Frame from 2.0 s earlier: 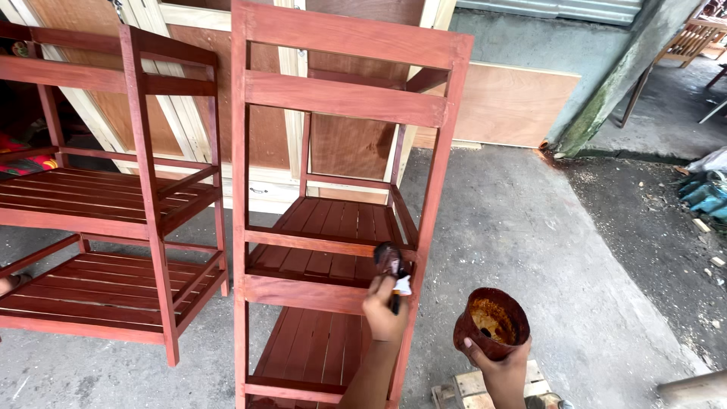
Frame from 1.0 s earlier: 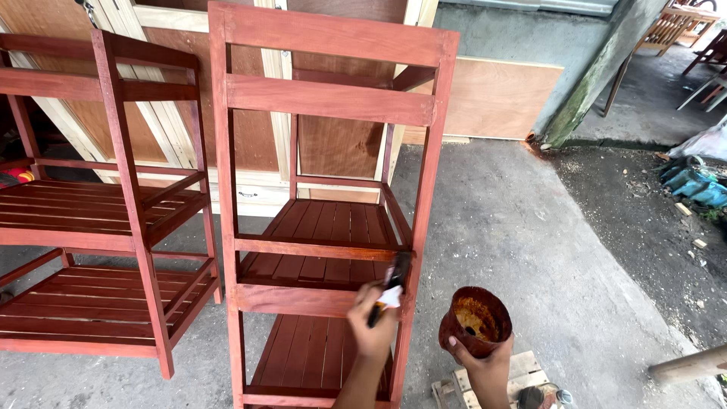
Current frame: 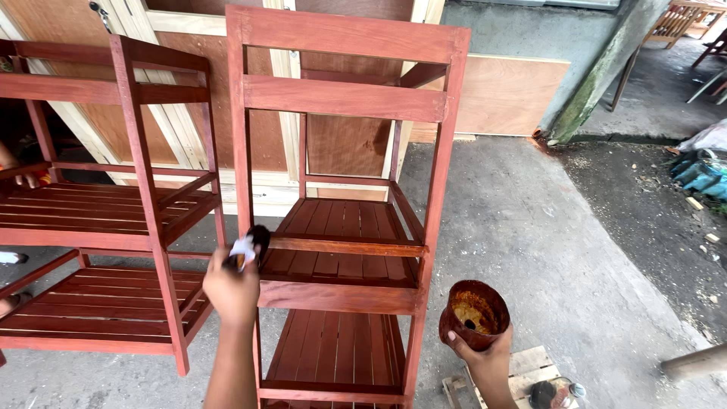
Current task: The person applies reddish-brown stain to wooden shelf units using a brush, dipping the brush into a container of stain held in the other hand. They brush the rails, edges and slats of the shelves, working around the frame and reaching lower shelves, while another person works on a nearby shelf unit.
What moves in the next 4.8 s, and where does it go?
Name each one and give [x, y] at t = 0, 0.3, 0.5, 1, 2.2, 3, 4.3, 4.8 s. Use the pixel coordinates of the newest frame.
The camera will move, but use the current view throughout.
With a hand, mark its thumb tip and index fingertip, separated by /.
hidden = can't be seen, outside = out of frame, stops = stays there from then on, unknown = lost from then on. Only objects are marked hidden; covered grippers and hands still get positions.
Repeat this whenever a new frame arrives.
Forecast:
cloth-wrapped paintbrush: [247, 248] [275, 200] [314, 196] [398, 193] [264, 195] [400, 303] [440, 332] [441, 340]
round stain container: [475, 316] [482, 320] [482, 321] [498, 327] [462, 321] [398, 320] [439, 354] [441, 363]
left hand: [249, 253]/[235, 253] [274, 209]/[265, 201] [310, 205]/[301, 204] [404, 202]/[391, 200] [271, 197]/[254, 187] [398, 319]/[399, 298] [288, 254]/[326, 255] [288, 273]/[322, 271]
right hand: [452, 332]/[489, 312] [460, 340]/[496, 316] [460, 340]/[494, 317] [475, 347]/[510, 325] [440, 339]/[472, 314] [372, 332]/[397, 297] [415, 370]/[452, 343] [418, 384]/[450, 356]

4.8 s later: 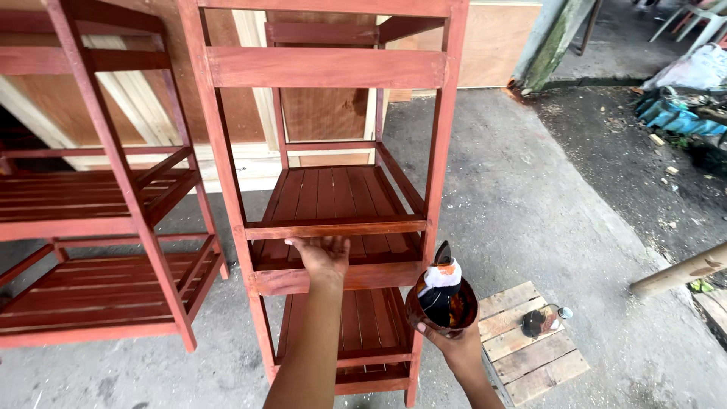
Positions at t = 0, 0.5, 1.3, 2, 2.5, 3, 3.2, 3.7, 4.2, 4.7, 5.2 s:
cloth-wrapped paintbrush: [441, 284] [444, 338] outside outside outside outside outside outside outside outside [416, 408]
round stain container: [442, 304] [450, 364] outside outside outside outside outside outside outside outside outside
red three-tier wooden shelf unit: [335, 207] [336, 249] [342, 312] outside outside stops
left hand: [284, 238]/[316, 235] [289, 337]/[323, 310] outside outside outside outside outside outside outside [428, 404]/[409, 402] [434, 396]/[415, 393]
right hand: [423, 326]/[450, 297] [434, 388]/[458, 349] outside outside outside outside outside outside outside outside outside

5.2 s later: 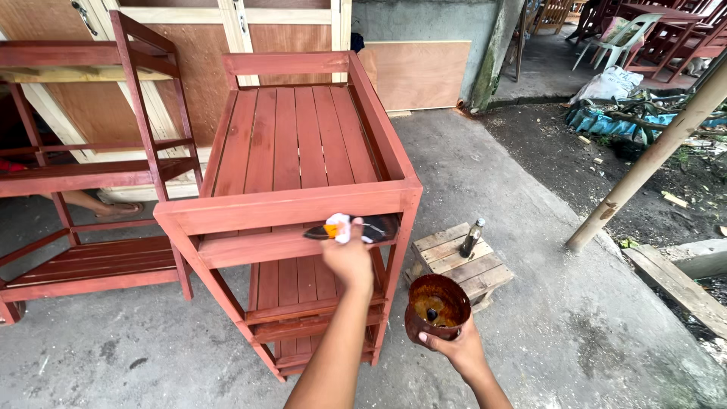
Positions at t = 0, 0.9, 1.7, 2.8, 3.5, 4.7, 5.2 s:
cloth-wrapped paintbrush: [349, 231] [341, 254] [343, 270] [333, 265] [352, 240] [360, 236] [345, 235]
round stain container: [436, 309] [424, 301] [429, 304] [423, 294] [438, 297] [453, 293] [424, 294]
left hand: [358, 218]/[348, 224] [319, 258]/[319, 257] [323, 268]/[321, 269] [315, 262]/[310, 253] [352, 238]/[344, 239] [359, 233]/[352, 230] [347, 230]/[344, 227]
right hand: [422, 335]/[445, 299] [415, 330]/[432, 288] [421, 336]/[438, 290] [413, 323]/[432, 281] [424, 325]/[447, 285] [439, 320]/[465, 281] [412, 323]/[433, 283]

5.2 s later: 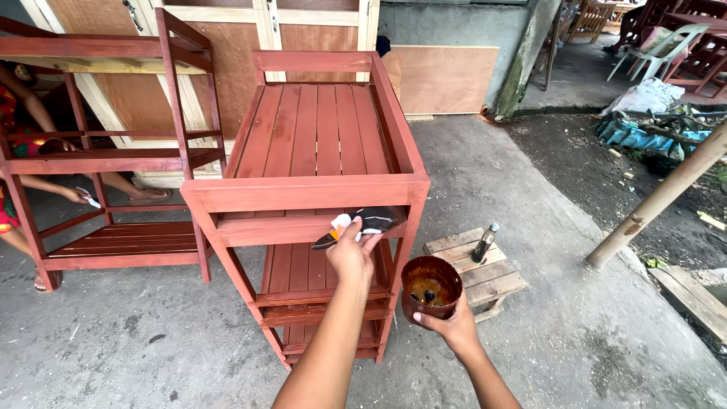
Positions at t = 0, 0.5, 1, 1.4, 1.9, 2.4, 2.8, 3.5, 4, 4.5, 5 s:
cloth-wrapped paintbrush: [357, 225] [365, 228] [371, 223] [363, 221] [354, 219] [362, 218] [374, 249] [384, 236] [387, 234] [388, 235] [328, 232]
round stain container: [431, 289] [437, 294] [442, 294] [448, 304] [442, 305] [425, 295] [427, 297] [429, 297] [440, 295] [418, 291] [409, 286]
left hand: [360, 220]/[356, 218] [372, 224]/[365, 232] [373, 214]/[370, 213] [363, 213]/[361, 212] [356, 213]/[351, 212] [365, 213]/[363, 213] [369, 268]/[372, 252] [371, 260]/[387, 249] [385, 252]/[393, 244] [385, 252]/[392, 245] [319, 246]/[334, 226]
right hand: [417, 316]/[440, 278] [423, 321]/[448, 285] [426, 322]/[451, 287] [434, 332]/[458, 294] [428, 332]/[451, 295] [412, 324]/[435, 287] [415, 323]/[437, 287] [416, 324]/[439, 288] [425, 320]/[449, 285] [406, 319]/[426, 282] [396, 313]/[418, 272]

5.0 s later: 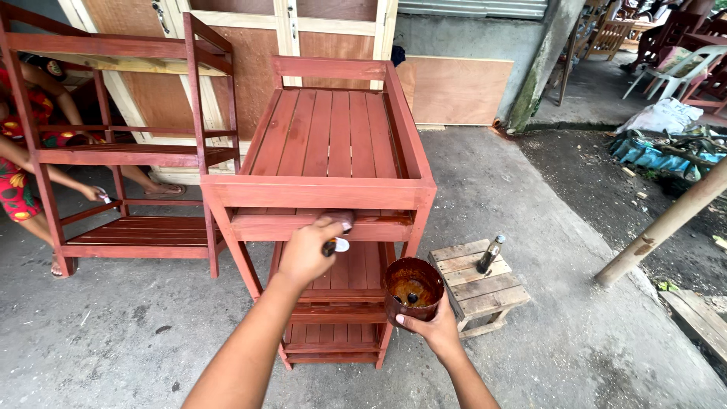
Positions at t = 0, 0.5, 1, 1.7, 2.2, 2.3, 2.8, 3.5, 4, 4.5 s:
cloth-wrapped paintbrush: [336, 234] [330, 234] [399, 234] [379, 212] [349, 203] [359, 201] [366, 215] [392, 220] [261, 209] [271, 210]
round stain container: [413, 292] [404, 293] [424, 290] [413, 290] [426, 289] [425, 288] [408, 286] [380, 293] [368, 291] [371, 288]
left hand: [328, 247]/[343, 228] [328, 242]/[336, 220] [407, 240]/[402, 232] [379, 210]/[378, 208] [346, 203]/[347, 200] [357, 199]/[356, 197] [363, 210]/[365, 206] [390, 217]/[390, 209] [260, 208]/[261, 200] [270, 213]/[270, 210]
right hand: [399, 317]/[423, 278] [391, 320]/[414, 282] [410, 314]/[431, 282] [401, 316]/[422, 279] [413, 318]/[434, 280] [414, 316]/[433, 278] [397, 314]/[415, 273] [365, 319]/[383, 276] stops

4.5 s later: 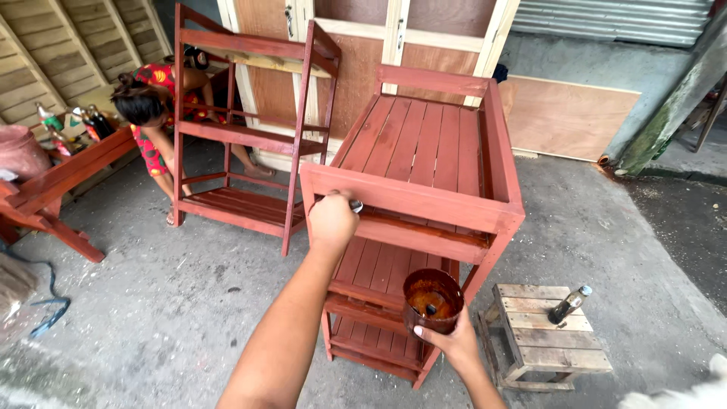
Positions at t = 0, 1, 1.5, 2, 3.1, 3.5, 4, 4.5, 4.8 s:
cloth-wrapped paintbrush: [353, 206] [337, 214] [339, 212] [335, 212] [311, 214] [341, 225] [348, 220] [347, 223] [350, 226]
round stain container: [433, 302] [437, 296] [424, 291] [409, 290] [394, 296] [387, 289] [396, 291] [395, 299] [378, 308]
left hand: [352, 208]/[352, 205] [359, 217]/[356, 212] [358, 215]/[358, 210] [348, 217]/[353, 208] [322, 209]/[309, 213] [359, 243]/[362, 233] [368, 234]/[369, 226] [354, 235]/[357, 226] [351, 237]/[355, 228]
right hand: [419, 330]/[444, 291] [426, 323]/[449, 286] [412, 318]/[435, 279] [397, 316]/[420, 275] [380, 323]/[404, 285] [372, 316]/[396, 282] [385, 319]/[405, 281] [381, 327]/[405, 290] [365, 337]/[387, 298]

